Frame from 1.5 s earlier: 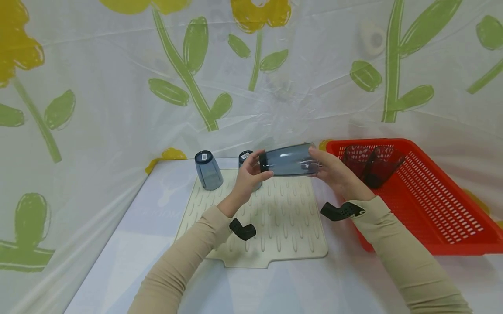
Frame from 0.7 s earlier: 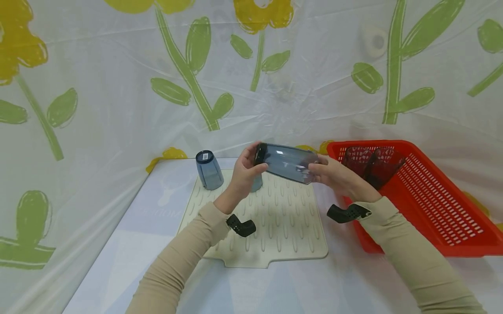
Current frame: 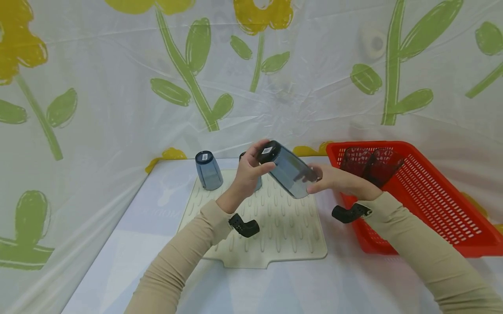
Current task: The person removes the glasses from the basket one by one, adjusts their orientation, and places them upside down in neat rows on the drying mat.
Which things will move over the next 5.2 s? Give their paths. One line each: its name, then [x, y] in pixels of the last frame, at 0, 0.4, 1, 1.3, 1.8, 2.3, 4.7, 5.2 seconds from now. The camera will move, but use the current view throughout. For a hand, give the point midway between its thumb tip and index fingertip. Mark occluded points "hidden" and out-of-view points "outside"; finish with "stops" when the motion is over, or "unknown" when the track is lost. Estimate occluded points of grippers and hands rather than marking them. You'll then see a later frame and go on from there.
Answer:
left hand: [269, 151] [286, 160] [295, 159] [296, 157] [292, 155] [291, 156] [284, 159] [283, 166]
right hand: [300, 181] [299, 193] [318, 178] [341, 169] [372, 158] [378, 157] unknown

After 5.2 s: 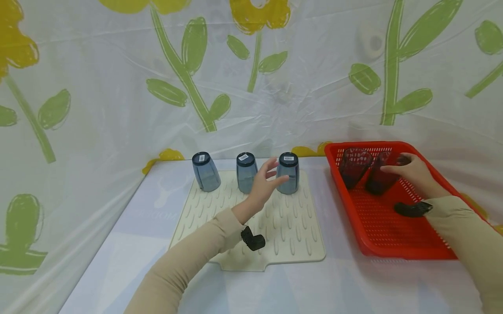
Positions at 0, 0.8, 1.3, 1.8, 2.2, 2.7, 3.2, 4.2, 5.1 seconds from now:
blue-gray translucent glass: [384, 174] [389, 172] [384, 165] [365, 167] [348, 170] [329, 176] [316, 176] [298, 173] [278, 176]
left hand: [281, 167] [280, 174] [279, 178] [283, 182] [287, 183] [290, 184] [292, 183] [273, 175] [250, 167]
right hand: [392, 159] [396, 156] [393, 148] [373, 147] [359, 149] [343, 156] [332, 158] [317, 156] [296, 176]

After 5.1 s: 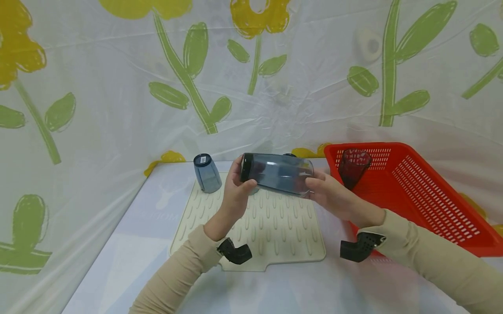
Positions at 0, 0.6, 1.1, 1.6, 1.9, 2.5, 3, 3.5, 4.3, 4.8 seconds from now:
blue-gray translucent glass: [277, 174] [267, 179] [261, 184] [246, 188] [235, 189] [221, 194] [212, 196] [204, 198] [196, 203] [191, 207]
left hand: [251, 167] [244, 163] [245, 167] [238, 172] [229, 175] [216, 181] [207, 183] [198, 185] [189, 191] [184, 194]
right hand: [295, 175] [282, 192] [280, 197] [282, 198] [290, 193] [303, 183] [310, 176] [319, 167] [333, 151] [344, 146]

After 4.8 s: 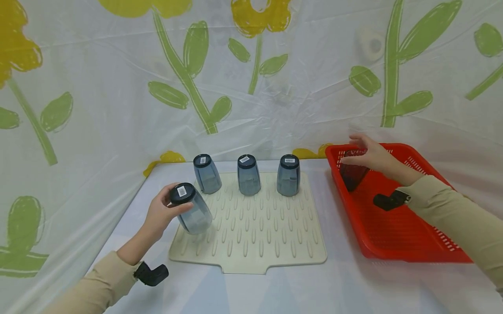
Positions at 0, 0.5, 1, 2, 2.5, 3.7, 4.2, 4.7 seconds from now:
blue-gray translucent glass: [191, 208] [189, 211] [188, 214] [191, 219] stops
blue-gray translucent glass: [354, 171] [354, 171] [354, 171] [354, 170] [354, 170] [356, 170] [362, 168] [368, 162]
left hand: [183, 195] [181, 198] [181, 201] [183, 207] stops
right hand: [345, 146] [351, 148] [355, 149] [356, 153] [356, 154] [355, 156] [360, 153] [366, 146]

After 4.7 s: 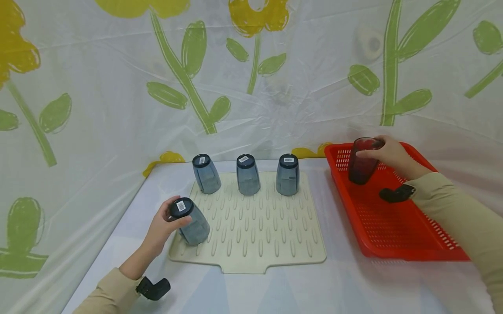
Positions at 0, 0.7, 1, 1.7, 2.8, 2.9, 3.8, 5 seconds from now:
blue-gray translucent glass: [365, 160] [373, 150] [373, 147] [366, 143] [341, 159] [337, 160] [319, 168] [306, 172]
left hand: [182, 207] [180, 197] [179, 190] [184, 171] [231, 173] [235, 174] [270, 179] [288, 182]
right hand: [366, 145] [374, 131] [376, 125] [372, 118] [350, 137] [348, 138] [330, 148] [323, 153]

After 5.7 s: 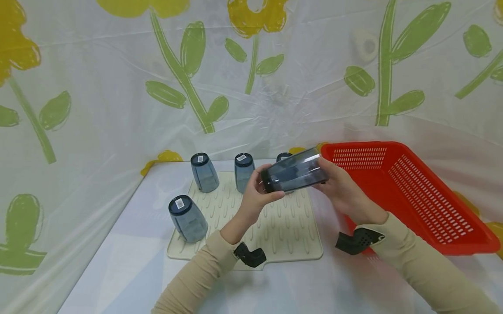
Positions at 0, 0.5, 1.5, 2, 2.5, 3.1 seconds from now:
blue-gray translucent glass: [294, 172] [288, 179] [277, 183] [272, 189] [257, 195] [246, 203]
left hand: [275, 178] [265, 174] [259, 164] [262, 170] [255, 179] [244, 189]
right hand: [312, 156] [306, 173] [289, 195] [285, 202] [290, 177] [290, 174]

